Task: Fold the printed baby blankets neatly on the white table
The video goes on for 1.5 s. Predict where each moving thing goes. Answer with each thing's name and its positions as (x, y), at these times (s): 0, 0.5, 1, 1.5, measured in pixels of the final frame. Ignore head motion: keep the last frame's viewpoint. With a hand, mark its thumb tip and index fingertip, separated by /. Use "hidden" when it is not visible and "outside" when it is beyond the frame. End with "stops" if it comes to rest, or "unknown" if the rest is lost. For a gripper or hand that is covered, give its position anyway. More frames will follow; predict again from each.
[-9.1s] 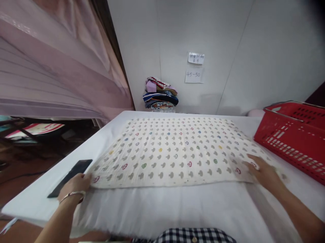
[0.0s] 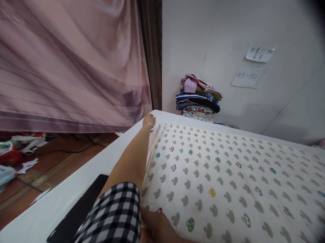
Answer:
cream mushroom-print baby blanket: hidden (238, 176) (242, 183) (270, 215)

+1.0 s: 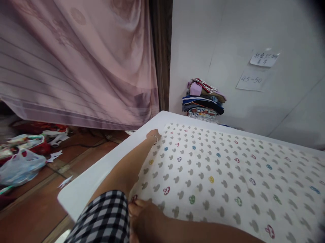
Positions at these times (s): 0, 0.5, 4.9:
cream mushroom-print baby blanket: (236, 172) (251, 187) (280, 199)
left hand: (161, 137)/(158, 135) (165, 149)/(161, 143) (151, 177)/(150, 182)

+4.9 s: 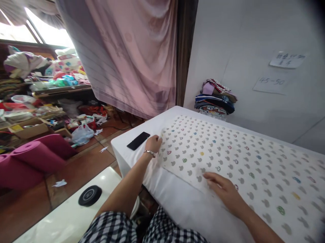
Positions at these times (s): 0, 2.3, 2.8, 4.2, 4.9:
cream mushroom-print baby blanket: (236, 157) (302, 184) (308, 192) (309, 194) (315, 216)
right hand: (209, 180)/(203, 175) outside outside outside outside

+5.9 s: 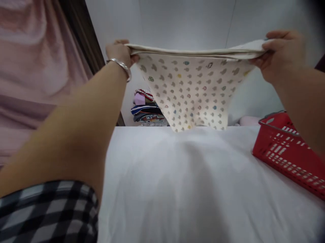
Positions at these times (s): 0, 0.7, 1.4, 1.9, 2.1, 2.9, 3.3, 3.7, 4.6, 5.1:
cream mushroom-print baby blanket: (194, 86) (176, 168) (178, 180) (174, 172) stops
left hand: (138, 53)/(135, 45) (117, 233)/(122, 220) outside (145, 184)/(142, 173) (144, 184)/(141, 173) (145, 140)/(143, 142) (145, 140)/(141, 138) (150, 145)/(145, 142) stops
right hand: (272, 47)/(268, 36) (237, 202)/(233, 194) (242, 217)/(238, 213) (193, 196)/(191, 181) (194, 199)/(191, 183) (198, 180)/(195, 168) (197, 180)/(194, 167) (190, 152)/(190, 146) (197, 133)/(198, 130) unknown

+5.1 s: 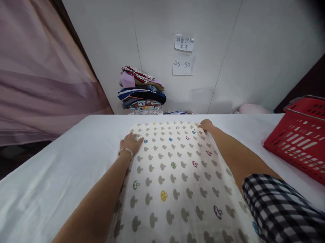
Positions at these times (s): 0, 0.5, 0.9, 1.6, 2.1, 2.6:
left hand: (142, 138)/(136, 135) (142, 138)/(135, 134) (142, 138)/(137, 135) (141, 139)/(137, 135) (123, 202)/(124, 185) outside

